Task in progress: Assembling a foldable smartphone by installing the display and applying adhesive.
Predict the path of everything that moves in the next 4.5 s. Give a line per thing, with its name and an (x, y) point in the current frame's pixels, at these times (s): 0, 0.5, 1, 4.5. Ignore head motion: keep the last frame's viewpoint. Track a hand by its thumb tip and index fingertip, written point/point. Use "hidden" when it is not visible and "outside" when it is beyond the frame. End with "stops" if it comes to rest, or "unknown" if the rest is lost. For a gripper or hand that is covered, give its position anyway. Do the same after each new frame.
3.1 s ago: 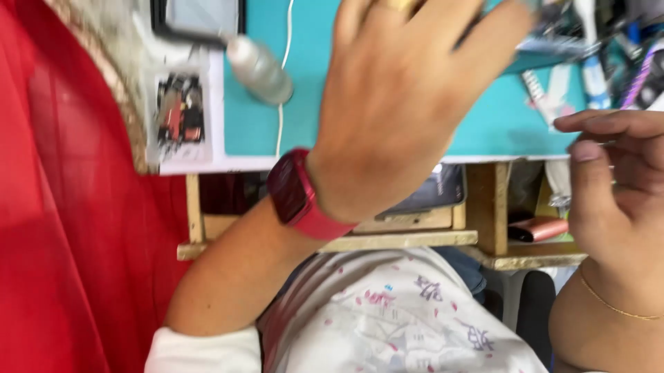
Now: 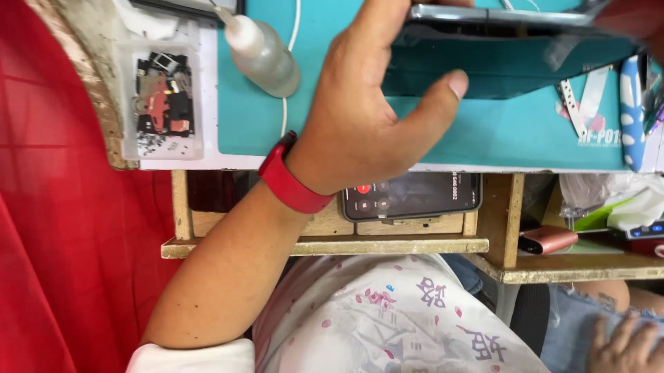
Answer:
black Samsung foldable smartphone: (503, 52) (463, 50) (477, 61) (499, 72)
left hand: (454, 74)/outside (487, 69)/(460, 1) (461, 50)/(452, 36) (531, 62)/(484, 39)

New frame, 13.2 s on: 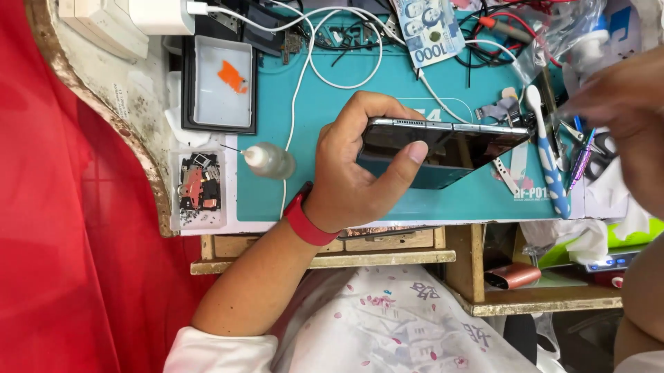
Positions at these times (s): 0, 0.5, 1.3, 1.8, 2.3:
black Samsung foldable smartphone: (441, 151) (409, 144) (427, 155) (447, 168) (419, 129)
left hand: (419, 146)/(410, 120) (438, 163)/(405, 111) (433, 147)/(408, 128) (433, 167)/(406, 145) (343, 79)/(414, 77)

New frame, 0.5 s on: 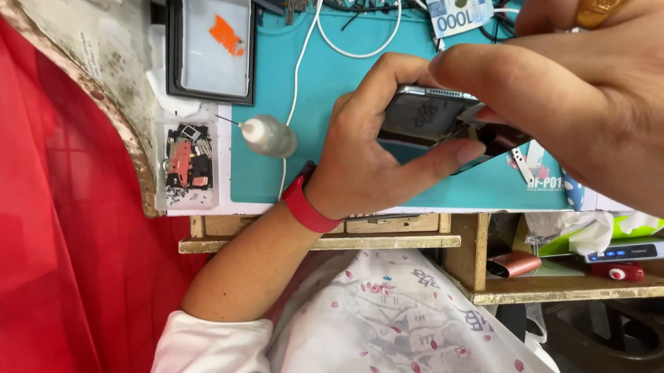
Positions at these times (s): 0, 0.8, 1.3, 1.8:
black Samsung foldable smartphone: (441, 126) (460, 140) (482, 156) (445, 109)
left hand: (475, 151)/(439, 87) (469, 131)/(439, 108) (465, 154)/(435, 127) (367, 43)/(450, 45)

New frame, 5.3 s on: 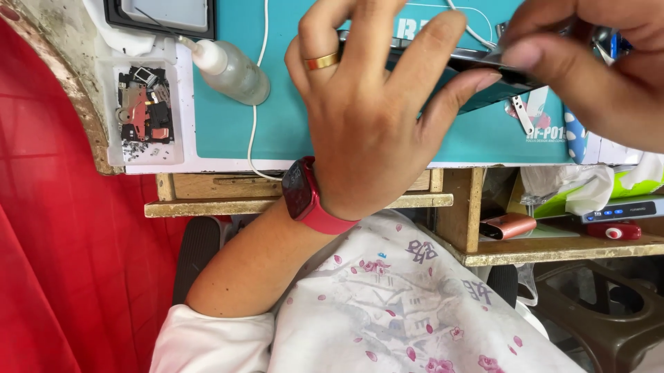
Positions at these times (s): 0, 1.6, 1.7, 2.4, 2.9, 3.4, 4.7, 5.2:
black Samsung foldable smartphone: (446, 79) (477, 69) (479, 69) (507, 61) (510, 46) (488, 55) outside outside
left hand: (496, 65)/(449, 34) (477, 42)/(488, 51) (480, 38)/(490, 51) (477, 16)/(495, 33) (578, 54)/(514, 11) (573, 48)/(506, 42) outside outside

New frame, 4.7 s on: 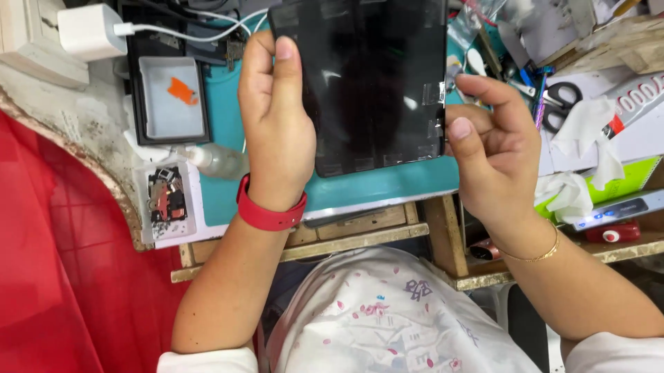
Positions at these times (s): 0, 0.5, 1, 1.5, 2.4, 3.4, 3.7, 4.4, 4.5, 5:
black Samsung foldable smartphone: (368, 83) (366, 91) (368, 99) (362, 99) (364, 99) (367, 98) (366, 98) (397, 96) (398, 96) (406, 94)
left hand: (282, 45)/(291, 74) (296, 60)/(305, 88) (302, 69)/(303, 99) (301, 69)/(304, 96) (300, 68)/(302, 96) (300, 67)/(299, 97) (299, 68)/(300, 96) (331, 71)/(345, 77) (331, 72)/(348, 74) (310, 72)/(357, 63)
right hand: (458, 125)/(458, 89) (438, 135)/(443, 103) (431, 146)/(438, 112) (427, 154)/(434, 122) (431, 152)/(437, 118) (431, 149)/(438, 117) (433, 149)/(440, 118) (455, 123)/(428, 105) (456, 121)/(427, 104) (463, 116)/(438, 90)

